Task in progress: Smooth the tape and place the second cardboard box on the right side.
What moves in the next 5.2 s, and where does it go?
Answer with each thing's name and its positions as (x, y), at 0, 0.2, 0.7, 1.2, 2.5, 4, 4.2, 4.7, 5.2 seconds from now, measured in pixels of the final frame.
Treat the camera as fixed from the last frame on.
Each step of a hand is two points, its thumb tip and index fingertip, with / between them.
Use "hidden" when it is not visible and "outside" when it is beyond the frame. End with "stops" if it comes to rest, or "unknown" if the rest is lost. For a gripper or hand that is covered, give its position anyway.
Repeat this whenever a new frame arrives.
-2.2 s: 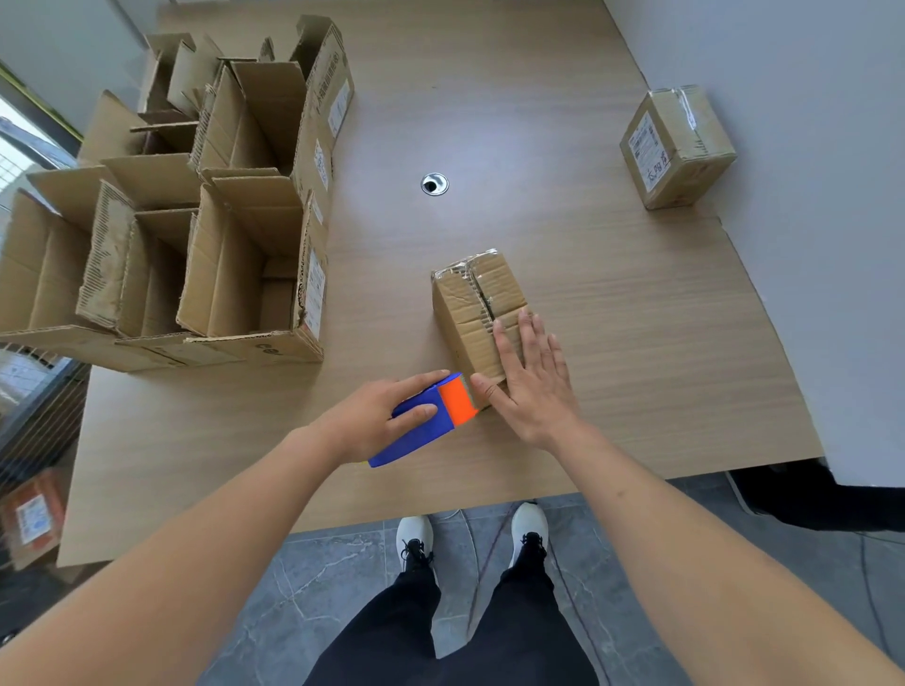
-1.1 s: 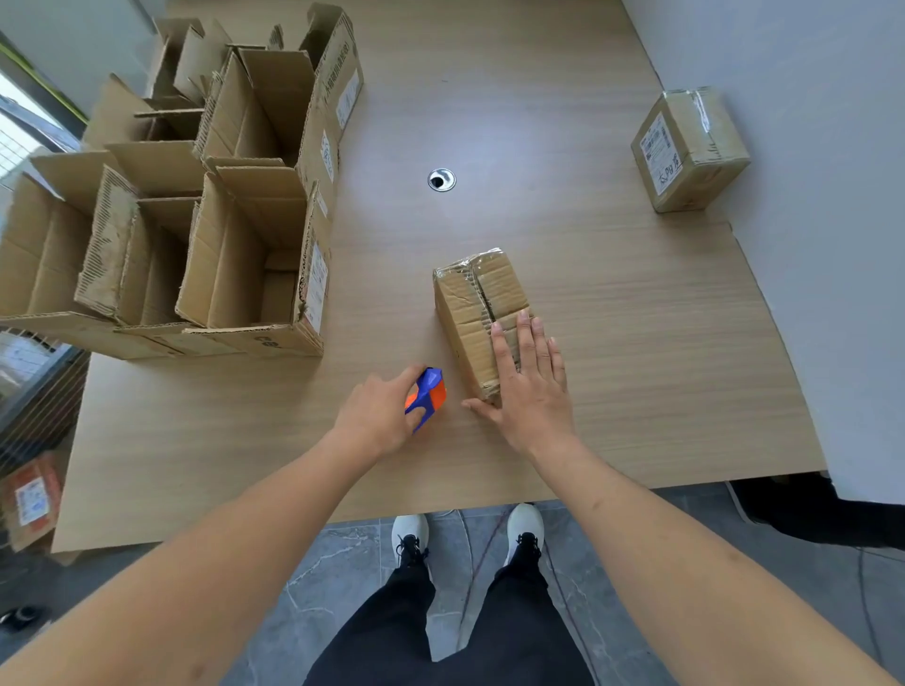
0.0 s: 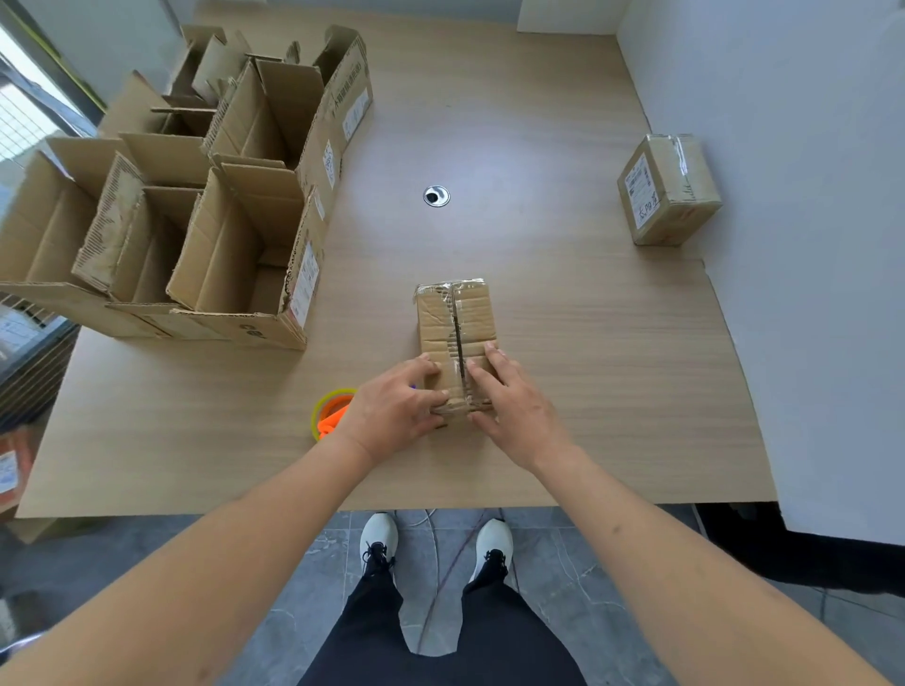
small creased cardboard box: (457, 339) (457, 340) (461, 341) (462, 339) (485, 327) (505, 341) (499, 341) (494, 329) (495, 329)
left hand: (434, 429)/(441, 406) (434, 422)/(440, 405) (449, 408)/(463, 388) (460, 406)/(461, 393) (452, 416)/(473, 376) (446, 414)/(474, 374) (451, 415)/(474, 384) (465, 405)/(478, 377) (454, 404)/(469, 374)
right hand: (472, 417)/(474, 362) (478, 421)/(474, 370) (493, 411)/(498, 389) (502, 409)/(503, 389) (481, 407)/(505, 387) (501, 364)/(510, 326) (495, 394)/(507, 377) (521, 401)/(517, 381) (525, 394)/(528, 379)

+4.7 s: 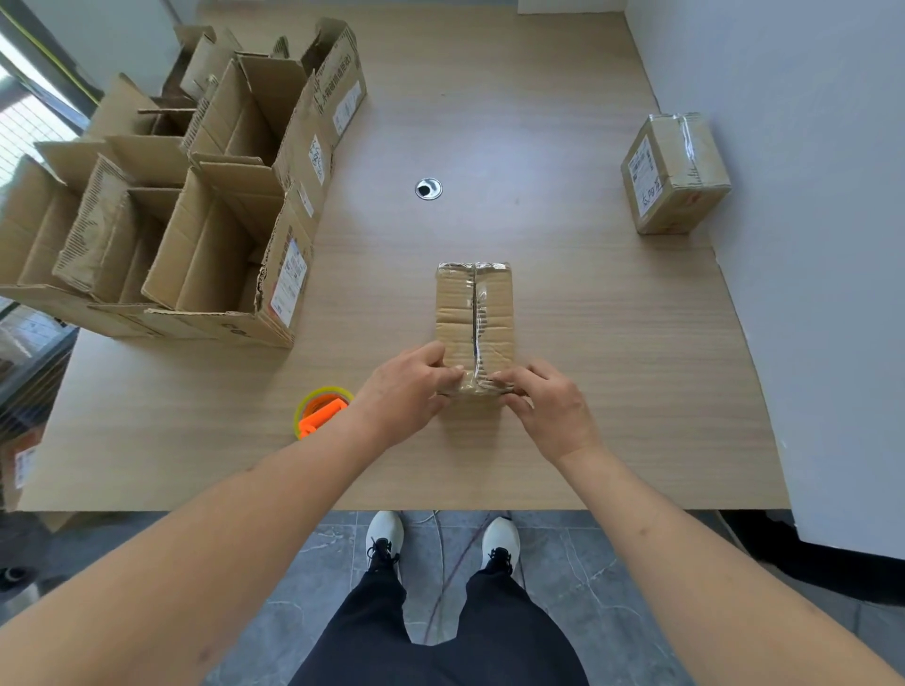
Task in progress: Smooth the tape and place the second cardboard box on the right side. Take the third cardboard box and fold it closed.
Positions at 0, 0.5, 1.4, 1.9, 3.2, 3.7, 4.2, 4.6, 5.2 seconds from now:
small creased cardboard box: (474, 325) (475, 325) (483, 316) (477, 321) (738, 325) (715, 285) (698, 267) (703, 255) (710, 262)
left hand: (442, 405)/(456, 376) (433, 403)/(447, 372) (395, 385)/(424, 356) (390, 350)/(404, 313) (736, 310)/(720, 261) (706, 254)/(692, 225) (698, 245)/(684, 221) (696, 248)/(683, 219) (674, 281)/(659, 236)
right hand: (503, 400)/(497, 380) (507, 393)/(510, 377) (438, 385)/(501, 328) (424, 371)/(478, 310) (768, 379)/(823, 313) (724, 299)/(777, 254) (698, 290)/(748, 246) (707, 286)/(748, 235) (706, 284)/(709, 248)

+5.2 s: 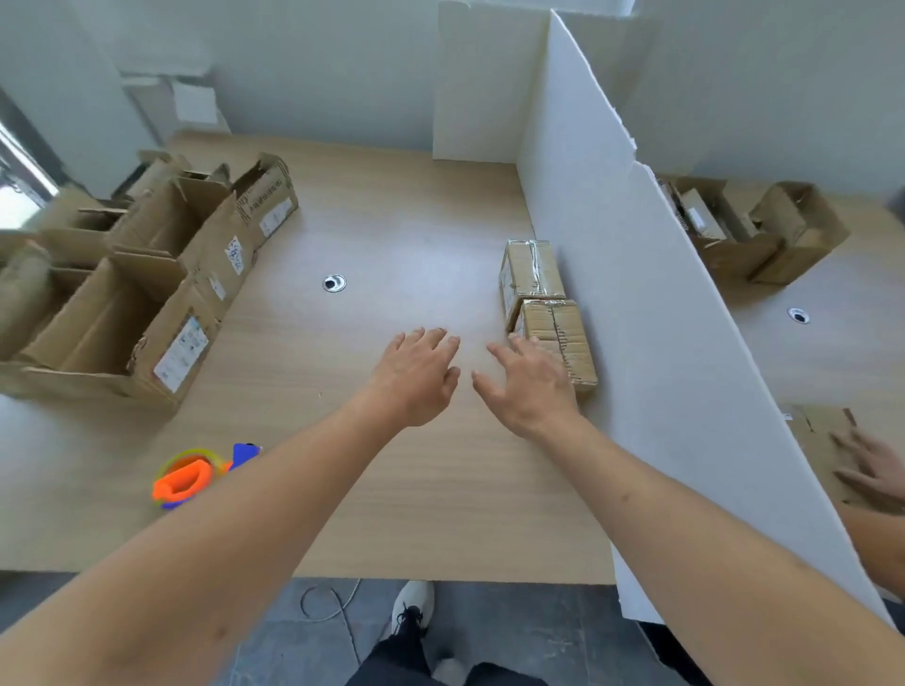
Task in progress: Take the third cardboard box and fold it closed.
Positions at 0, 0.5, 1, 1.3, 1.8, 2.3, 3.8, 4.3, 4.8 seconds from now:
cardboard box with printed flaps: (127, 328) (127, 328) (127, 328) (127, 328) (162, 324) (198, 346) (324, 376) (295, 373) (277, 385)
left hand: (455, 366)/(452, 332) (317, 427)/(308, 387) (62, 421)/(70, 383) outside/(7, 363) (58, 358)/(73, 324) (84, 360)/(119, 338) (254, 389)/(263, 346) (225, 388)/(213, 385) (202, 384)/(201, 383)
right hand: (475, 370)/(491, 343) (358, 426)/(372, 387) (104, 417)/(141, 382) (28, 397)/(78, 369) (98, 352)/(135, 347) (182, 352)/(181, 331) (340, 358)/(346, 333) (306, 358)/(321, 313) (268, 336)/(282, 334)

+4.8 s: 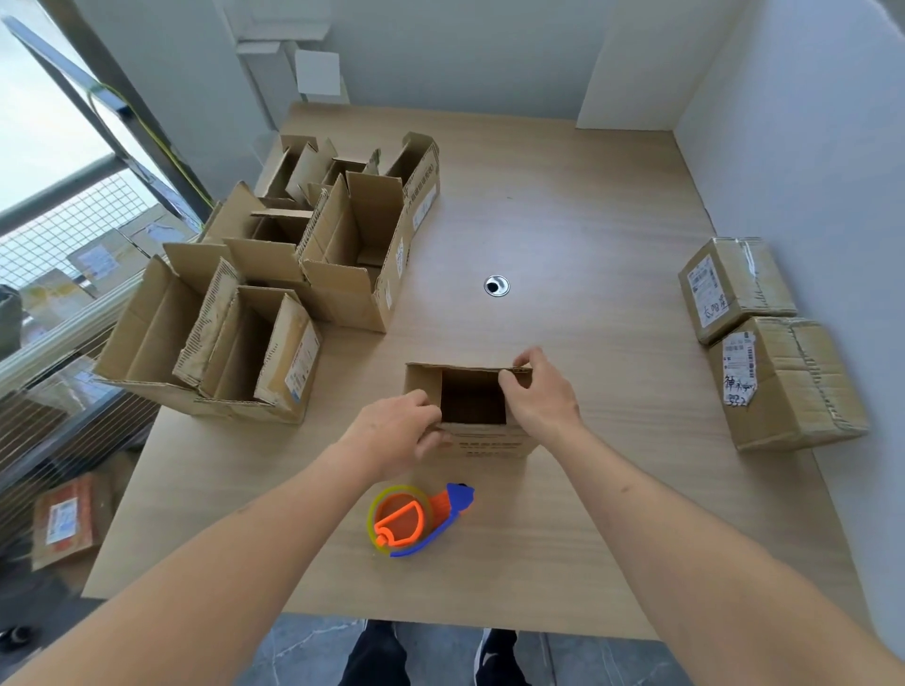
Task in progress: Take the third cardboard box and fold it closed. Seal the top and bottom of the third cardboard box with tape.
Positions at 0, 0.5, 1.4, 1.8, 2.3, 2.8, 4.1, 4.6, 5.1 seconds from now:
blue and orange tape dispenser: (417, 518) (417, 518) (425, 514) (399, 491) (424, 419) (438, 424) (444, 425) (457, 424) (458, 423)
cardboard box with printed flaps: (470, 409) (468, 408) (467, 404) (469, 407) (459, 440) (465, 440) (475, 441) (484, 439) (487, 436)
left hand: (446, 430)/(434, 424) (437, 411)/(425, 393) (429, 550)/(437, 485) (382, 535)/(400, 454) (410, 461)/(442, 389) (423, 455)/(462, 399) (448, 438)/(466, 392) (463, 429)/(485, 389) (467, 428)/(487, 389)
right hand: (507, 373)/(516, 368) (483, 412)/(493, 386) (480, 407)/(475, 379) (480, 410)/(476, 380) (485, 441)/(469, 404) (492, 425)/(485, 408) (502, 416)/(500, 421) (559, 421)/(559, 427) (547, 414)/(551, 421)

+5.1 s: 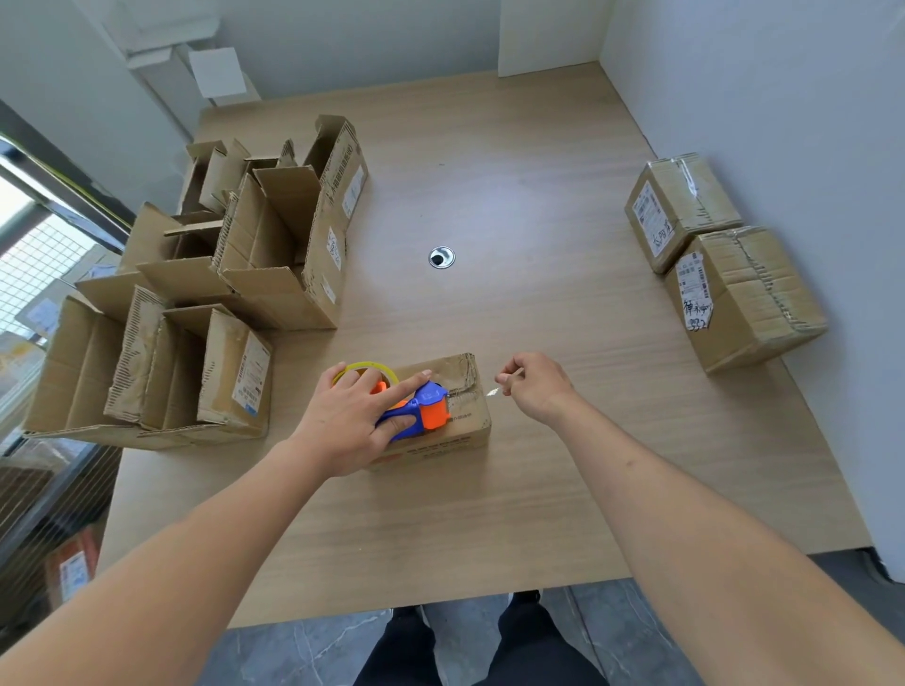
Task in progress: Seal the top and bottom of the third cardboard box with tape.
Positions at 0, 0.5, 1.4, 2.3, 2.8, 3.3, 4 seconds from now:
blue and orange tape dispenser: (404, 405) (402, 404) (384, 408) (278, 441) (344, 450) (318, 458) (336, 457)
cardboard box with printed flaps: (436, 412) (434, 406) (410, 417) (408, 411) (464, 396) stops
left hand: (409, 408)/(424, 364) (409, 410)/(423, 366) (401, 381)/(416, 367) (294, 418)/(312, 410) (352, 428)/(367, 396) (325, 439)/(347, 406) (352, 423)/(366, 405)
right hand: (499, 377)/(504, 383) (481, 383)/(492, 369) (467, 375)/(465, 349) (466, 373)/(464, 348) (408, 406)/(433, 356) (407, 403)/(433, 353) (392, 420)/(431, 354)

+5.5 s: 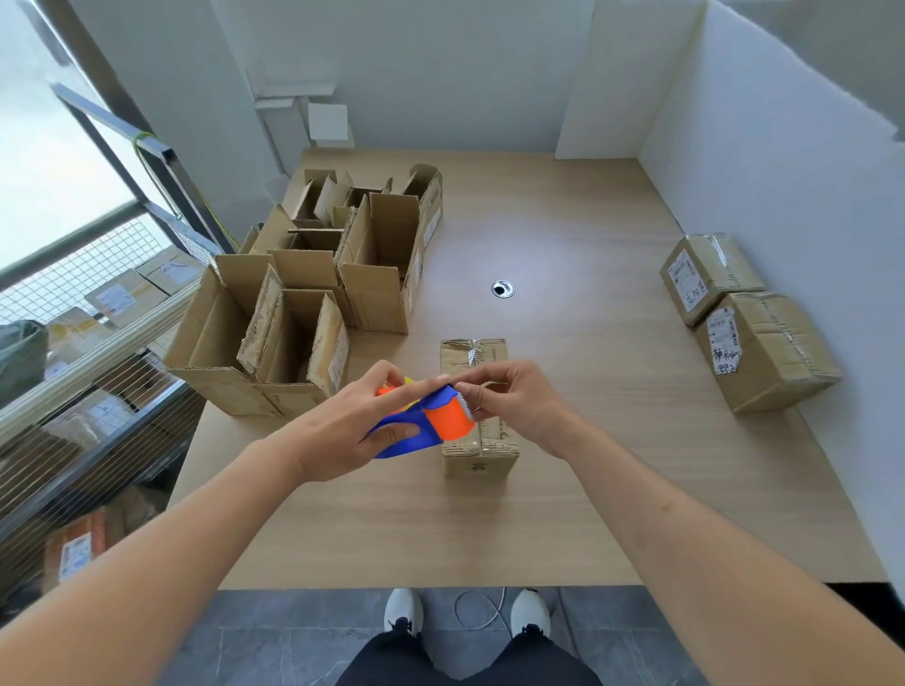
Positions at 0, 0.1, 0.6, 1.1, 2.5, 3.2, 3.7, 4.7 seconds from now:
blue and orange tape dispenser: (420, 421) (426, 424) (406, 457) (391, 466) (423, 454) (411, 470) (428, 470) (397, 443)
cardboard box with printed flaps: (478, 409) (478, 409) (478, 409) (478, 409) (487, 388) stops
left hand: (414, 423)/(445, 371) (419, 423)/(452, 374) (417, 438)/(447, 405) (398, 443)/(432, 416) (434, 436)/(462, 411) (413, 451)/(439, 424) (443, 435)/(458, 420) (400, 417)/(423, 387)
right hand: (459, 388)/(453, 385) (466, 390)/(459, 386) (528, 424)/(526, 428) (534, 444)/(532, 447) (502, 452)/(509, 436) (490, 429)/(490, 392) (469, 439)/(484, 396) (475, 442)/(488, 393)

